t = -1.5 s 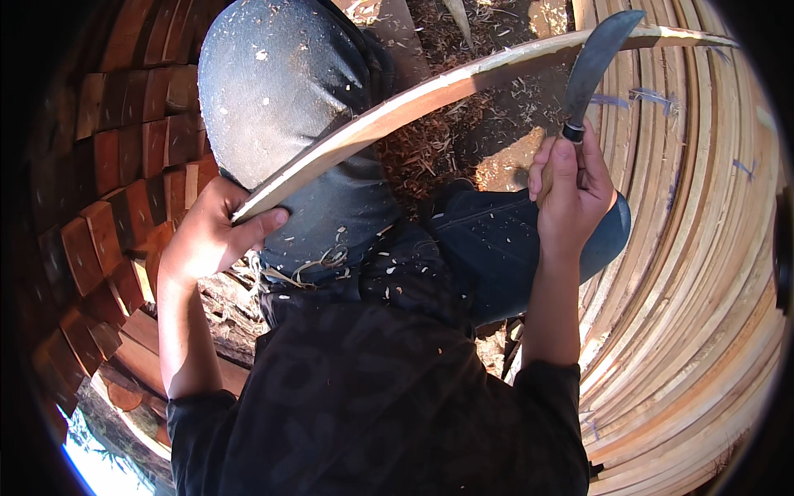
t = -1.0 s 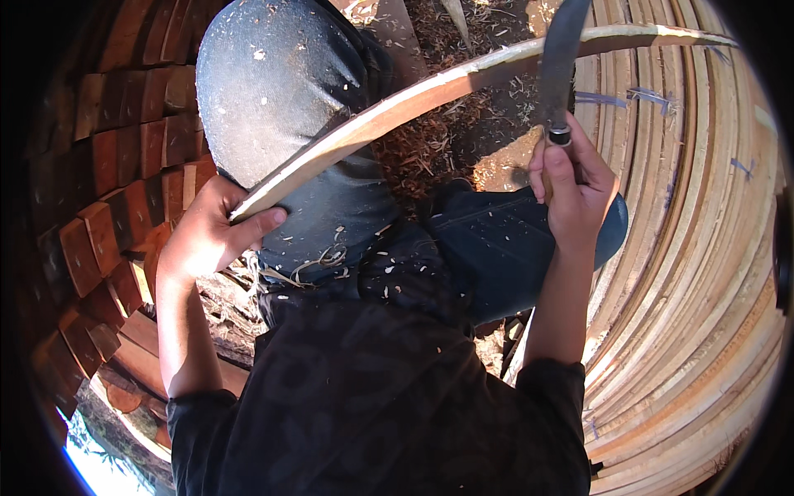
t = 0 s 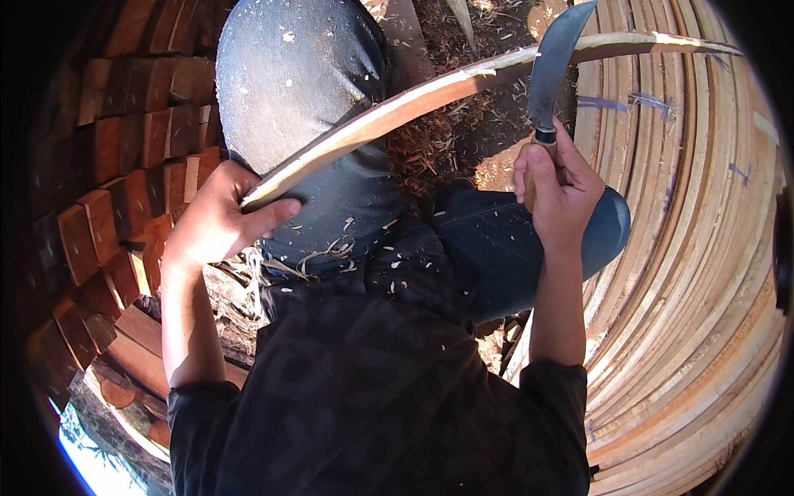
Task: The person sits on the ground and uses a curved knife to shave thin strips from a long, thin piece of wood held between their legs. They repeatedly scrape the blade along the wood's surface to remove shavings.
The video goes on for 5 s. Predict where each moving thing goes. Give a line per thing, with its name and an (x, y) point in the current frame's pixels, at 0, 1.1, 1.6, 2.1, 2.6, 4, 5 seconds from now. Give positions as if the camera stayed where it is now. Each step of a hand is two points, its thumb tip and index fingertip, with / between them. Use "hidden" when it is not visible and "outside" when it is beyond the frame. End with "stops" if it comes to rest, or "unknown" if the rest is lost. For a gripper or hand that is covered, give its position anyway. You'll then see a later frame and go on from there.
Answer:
curved knife with wooden handle: (541, 104) (504, 105) (495, 109) (483, 111) (482, 110) (516, 97) (474, 102)
long thin wooden strip: (464, 82) (461, 82) (458, 83) (453, 84) (450, 85) (454, 85) (439, 86)
left hand: (294, 208)/(273, 214) (296, 215)/(273, 212) (295, 214)/(270, 209) (295, 215)/(259, 196) (296, 212)/(260, 194) (297, 214)/(266, 204) (296, 213)/(264, 208)
right hand: (532, 148)/(543, 110) (514, 148)/(522, 109) (507, 153)/(512, 114) (507, 156)/(510, 114) (496, 162)/(503, 120) (516, 142)/(519, 106) (497, 152)/(494, 112)

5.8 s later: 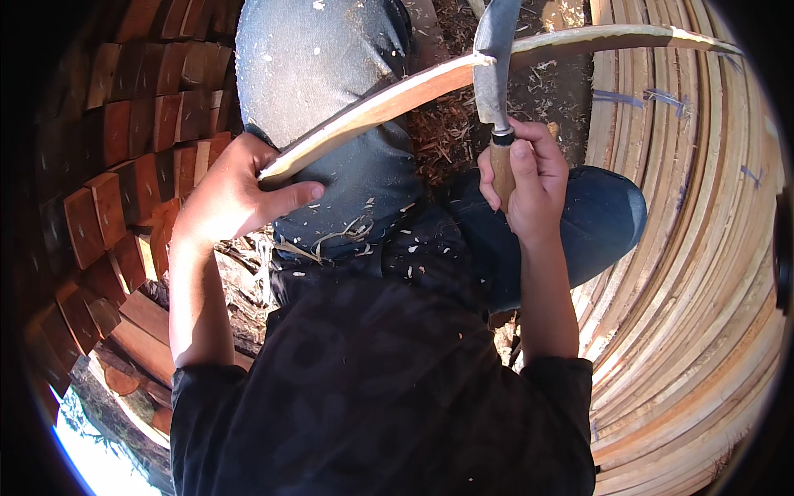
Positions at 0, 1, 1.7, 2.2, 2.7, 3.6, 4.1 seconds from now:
curved knife with wooden handle: (493, 97) (519, 97) (525, 81) (483, 99) (494, 106) (490, 110) (473, 107)
long thin wooden strip: (464, 71) (464, 69) (464, 68) (452, 72) (462, 65) (459, 71) (442, 76)
left hand: (316, 193)/(278, 168) (312, 195)/(284, 186) (313, 195)/(282, 180) (313, 196)/(277, 175) (315, 187)/(288, 180) (314, 195)/(284, 183) (313, 198)/(277, 173)
right hand: (519, 137)/(499, 114) (556, 130)/(522, 111) (552, 124)/(521, 103) (514, 144)/(501, 118) (531, 140)/(497, 135) (533, 148)/(501, 137) (518, 142)/(488, 131)

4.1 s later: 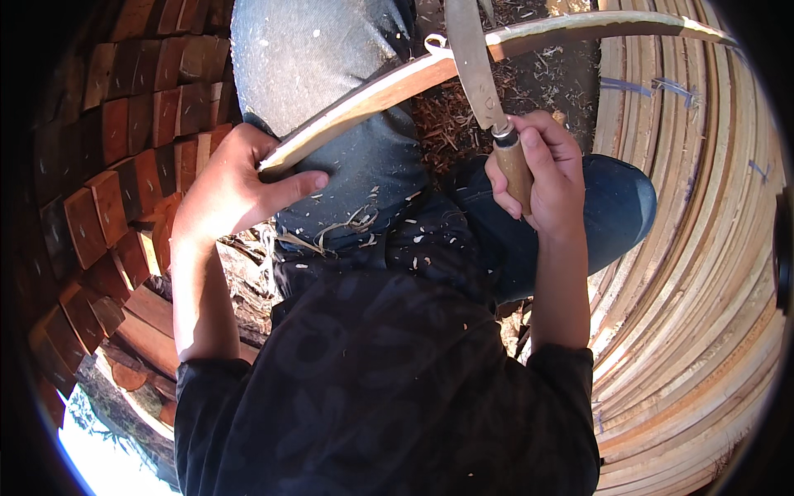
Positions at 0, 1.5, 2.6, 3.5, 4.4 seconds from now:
curved knife with wooden handle: (483, 94) (493, 81) (564, 75) (484, 92) (461, 75)
long thin wooden strip: (449, 62) (456, 62) (460, 66) (446, 69) (494, 69)
left hand: (317, 188)/(279, 164) (326, 177)/(290, 167) (329, 180)/(293, 180) (329, 178)/(293, 171) (329, 177)/(282, 188)
right hand: (530, 131)/(498, 119) (551, 124)/(537, 105) (558, 130)/(551, 110) (516, 150)/(511, 131) (477, 152)/(504, 120)

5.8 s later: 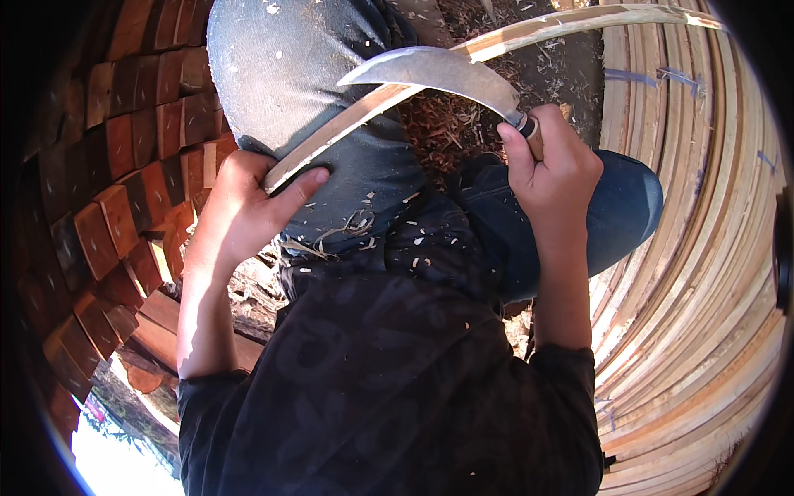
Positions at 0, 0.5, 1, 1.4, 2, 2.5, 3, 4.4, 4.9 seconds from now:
curved knife with wooden handle: (469, 79) (490, 76) (413, 76) (408, 71) (468, 62) (459, 77) (650, 74) (447, 77) (408, 89)
long thin wooden strip: (471, 52) (474, 45) (459, 48) (460, 48) (487, 50) (466, 41) (461, 49) (469, 40) (466, 50)
left hand: (320, 176)/(289, 194) (323, 167)/(296, 173) (316, 172)/(293, 171) (321, 166)/(293, 178) (317, 177)/(292, 191) (312, 167)/(286, 175) (319, 167)/(286, 186) (308, 166)/(272, 182) (319, 167)/(292, 172)
right hand: (491, 124)/(535, 136) (492, 138)/(519, 145) (431, 138)/(469, 128) (416, 159)/(426, 155) (498, 129)/(510, 144) (491, 145)/(506, 163) (597, 112)/(585, 137) (468, 149)/(486, 142) (460, 132)/(491, 130)

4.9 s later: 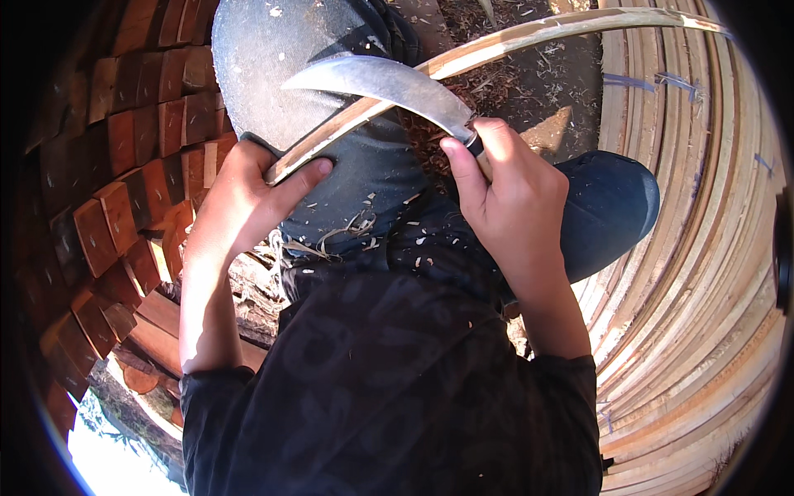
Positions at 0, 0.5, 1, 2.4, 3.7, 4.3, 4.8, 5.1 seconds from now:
curved knife with wooden handle: (416, 92) (661, 84) (534, 49) (657, 63) (639, 55) (544, 17) (613, 44) outside
long thin wooden strip: (471, 55) (467, 58) (476, 47) (467, 31) (471, 27) (490, 22) (521, 25) (514, 23)
left hand: (326, 166)/(297, 171) (322, 166)/(284, 183) (321, 160)/(282, 175) (302, 156)/(269, 169) (295, 162)/(262, 168) (300, 163)/(274, 165) (299, 170)/(282, 166) (298, 183)/(281, 166)
right hand: (466, 135)/(495, 133) (631, 125)/(629, 147) (537, 96)/(555, 123) (645, 83)/(645, 109) (633, 77)/(629, 109) (575, 51)/(602, 85) (624, 85)/(622, 113) (611, 41)/(621, 75)

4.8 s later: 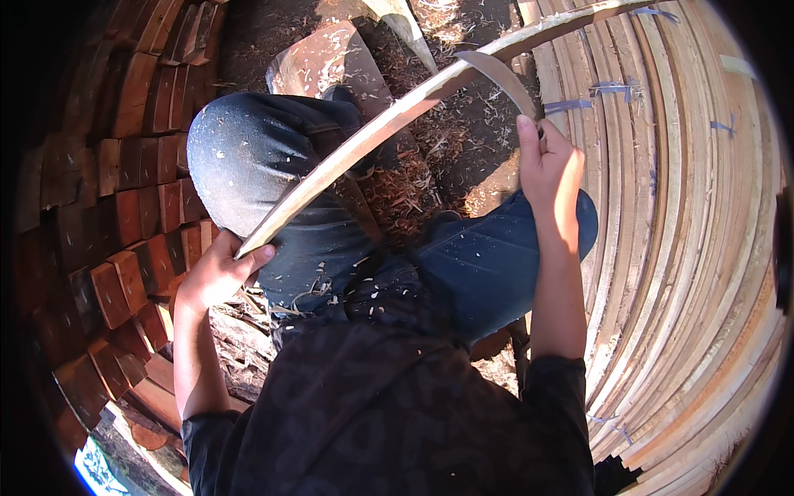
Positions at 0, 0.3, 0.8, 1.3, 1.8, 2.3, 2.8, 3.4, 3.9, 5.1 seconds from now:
curved knife with wooden handle: (509, 83) (472, 51) (494, 83) (437, 90) (521, 80) (490, 59) (557, 54) (628, 103) (603, 73) (538, 91)
long thin wooden strip: (429, 93) (424, 93) (433, 103) (417, 115) (452, 102) (461, 87) (460, 89) (475, 86) (478, 91) (419, 89)
left hand: (270, 248)/(260, 245) (269, 258)/(259, 245) (261, 279)/(251, 274) (264, 273)/(250, 264) (269, 269)/(253, 261) (275, 256)/(252, 268) (277, 258)/(253, 261) (276, 259)/(254, 266) (277, 272)/(251, 284) (224, 235)/(228, 259)
right hand: (524, 118)/(534, 144) (498, 84)/(521, 110) (523, 116)/(535, 147) (463, 123)/(492, 134) (523, 108)/(544, 134) (508, 90)/(537, 121) (551, 92)/(562, 117) (620, 115)/(606, 145) (588, 93)/(598, 98) (524, 152)/(528, 127)

